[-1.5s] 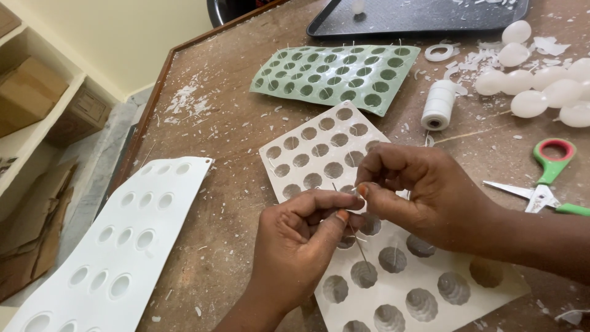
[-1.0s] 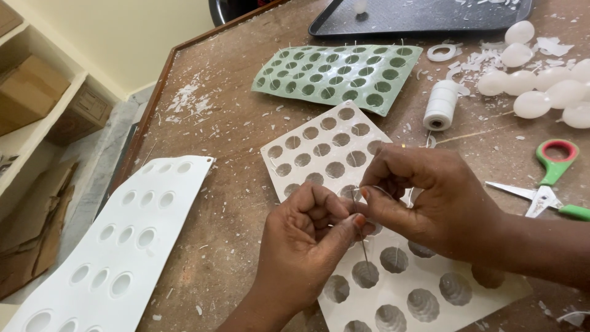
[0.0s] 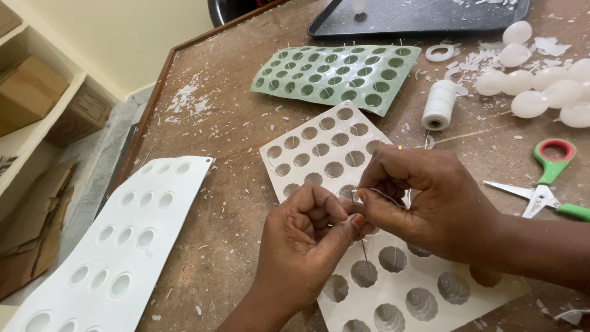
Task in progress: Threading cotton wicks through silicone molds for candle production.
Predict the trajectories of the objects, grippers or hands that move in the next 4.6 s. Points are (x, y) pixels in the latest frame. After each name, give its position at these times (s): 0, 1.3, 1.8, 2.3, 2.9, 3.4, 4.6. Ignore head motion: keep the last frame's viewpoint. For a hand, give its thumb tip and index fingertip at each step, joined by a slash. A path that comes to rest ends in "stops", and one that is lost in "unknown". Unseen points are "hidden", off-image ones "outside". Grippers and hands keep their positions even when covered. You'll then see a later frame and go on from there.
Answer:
long metal needle: (360, 230) (361, 231) (334, 228) (331, 227) (330, 226) (329, 231) (331, 231)
left hand: (354, 223)/(345, 219) (354, 223)/(346, 221) (337, 210)/(350, 197) (339, 206)/(343, 204) (342, 211)/(343, 200) (349, 215)/(348, 200) (348, 213)/(350, 205)
right hand: (363, 198)/(372, 201) (363, 199)/(371, 202) (365, 200)/(370, 203) (359, 216)/(351, 200) (359, 217)/(352, 198) (356, 209)/(365, 198) (359, 212)/(360, 202)

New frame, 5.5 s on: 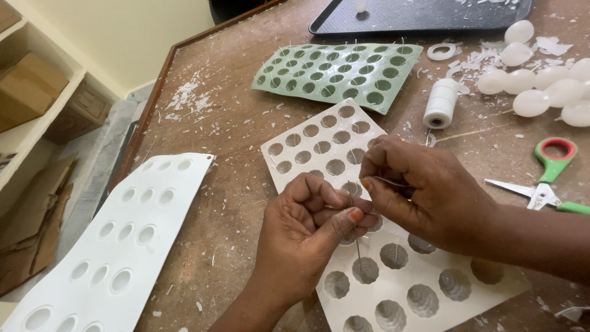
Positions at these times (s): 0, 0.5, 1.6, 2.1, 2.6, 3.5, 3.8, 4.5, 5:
long metal needle: (356, 232) (357, 234) (358, 234) (357, 234) (348, 227) (340, 200) (336, 202) (339, 227) (325, 233)
white wick thread: (382, 180) (381, 183) (382, 183) (380, 183) (379, 187) (374, 161) (368, 168) (383, 181) (369, 189)
left hand: (352, 213)/(339, 206) (354, 213)/(341, 207) (353, 215)/(340, 206) (354, 215)/(340, 208) (342, 201)/(354, 190) (358, 176)/(358, 172) (354, 179)/(349, 175) (351, 200)/(356, 199) (346, 203)/(350, 209)
right hand: (366, 186)/(375, 179) (362, 191)/(372, 183) (361, 191)/(372, 184) (359, 193)/(369, 186) (363, 194)/(366, 184) (370, 170)/(368, 164) (368, 180)/(362, 169) (375, 192)/(375, 186) (367, 203)/(360, 191)

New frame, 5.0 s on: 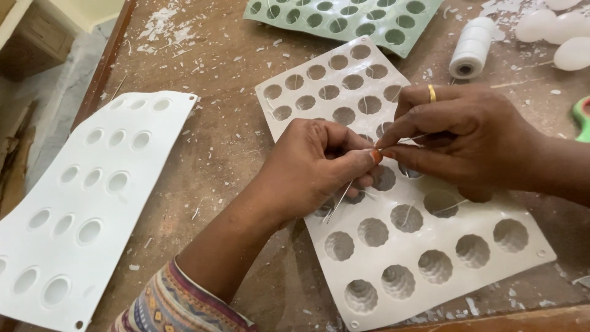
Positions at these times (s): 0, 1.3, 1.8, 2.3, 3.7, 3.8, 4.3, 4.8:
long metal needle: (347, 189) (366, 141) (375, 116) (394, 132) (392, 143) stops
white wick thread: (401, 141) (424, 105) (441, 96) (433, 87) (423, 108) (424, 107) (420, 101) (419, 99)
left hand: (377, 156)/(377, 163) (384, 119)/(381, 119) (389, 118)/(393, 120) (391, 127)/(387, 122) (383, 137)/(378, 128) (385, 140)/(379, 130) stops
right hand: (397, 157)/(390, 143) (412, 124)/(422, 120) (427, 122)/(432, 113) (421, 100)/(427, 94) (403, 130)/(413, 105) (404, 128)/(414, 104) (401, 125)/(411, 103) (420, 112)/(392, 72)

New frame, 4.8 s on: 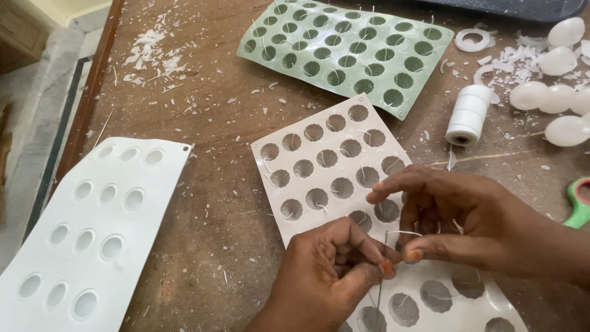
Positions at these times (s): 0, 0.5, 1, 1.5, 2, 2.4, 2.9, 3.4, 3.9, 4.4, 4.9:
green-handled scissors: (575, 218) (575, 218) (575, 218) (575, 218) (575, 218) (575, 218) (575, 218) (575, 218) (575, 218) outside (561, 270)
long metal needle: (382, 277) (384, 273) (381, 274) (377, 277) (358, 271) (352, 272) (343, 274) (320, 264) (332, 265) (334, 271) (330, 271)
white wick thread: (406, 232) (404, 242) (401, 240) (392, 242) (384, 235) (380, 236) (376, 227) (390, 222) (404, 210) (404, 202) (395, 197)
left hand: (377, 267)/(374, 262) (386, 270)/(386, 263) (382, 261)/(384, 254) (385, 270)/(387, 246) (357, 251)/(367, 228) (361, 232)/(365, 230) (349, 225)/(354, 232) (342, 226)/(348, 230) (335, 225)/(341, 225) stops
right hand: (406, 246)/(383, 199) (413, 248)/(382, 247) (409, 258)/(412, 215) (402, 253)/(399, 240) (415, 260)/(413, 259) (403, 260)/(392, 254) (419, 240)/(402, 240) (465, 240)/(440, 236) outside outside (584, 285)/(582, 255)

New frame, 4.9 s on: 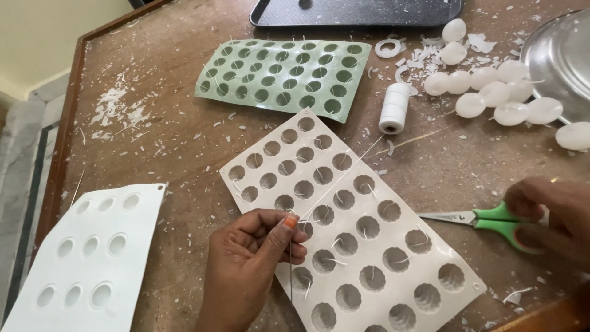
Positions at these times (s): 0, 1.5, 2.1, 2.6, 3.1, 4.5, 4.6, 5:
green-handled scissors: (487, 219) (358, 237) (356, 239) (422, 216) (485, 193) stops
long metal needle: (291, 262) (287, 261) (283, 259) (283, 262) (286, 260) (319, 244) (315, 241) (336, 210)
white wick thread: (332, 186) (325, 193) (326, 190) (338, 208) (341, 204) (316, 246) (310, 250) (299, 227)
left hand: (288, 224)/(297, 225) (286, 234)/(294, 231) (283, 233)/(289, 230) (281, 230)/(289, 230) (284, 234)/(290, 235) (282, 227)/(292, 227) (283, 229)/(294, 230) (278, 219)/(301, 211)
right hand: (519, 230)/(512, 205) (382, 250)/(383, 272) (387, 274)/(389, 276) unknown

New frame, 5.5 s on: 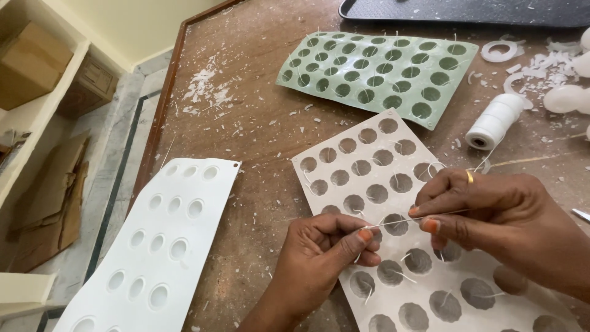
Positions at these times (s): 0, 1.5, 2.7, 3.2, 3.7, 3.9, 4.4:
beige silicone mold: (412, 236) (412, 236) (403, 203) (396, 202) (406, 198) stops
long metal needle: (419, 218) (512, 104) (445, 171) (440, 175) (415, 228) stops
white wick thread: (371, 229) (458, 179) (497, 179) (493, 151) (492, 155) stops
left hand: (363, 232)/(372, 230) (398, 331)/(389, 327) (383, 206)/(357, 174) (389, 230)/(382, 220) (382, 229)/(375, 220) (383, 229)/(379, 221) (386, 228)/(381, 218)
right hand: (435, 226)/(422, 217) (525, 128)/(522, 111) (471, 184)/(463, 174) (468, 198)/(457, 187) (445, 260)/(441, 237) stops

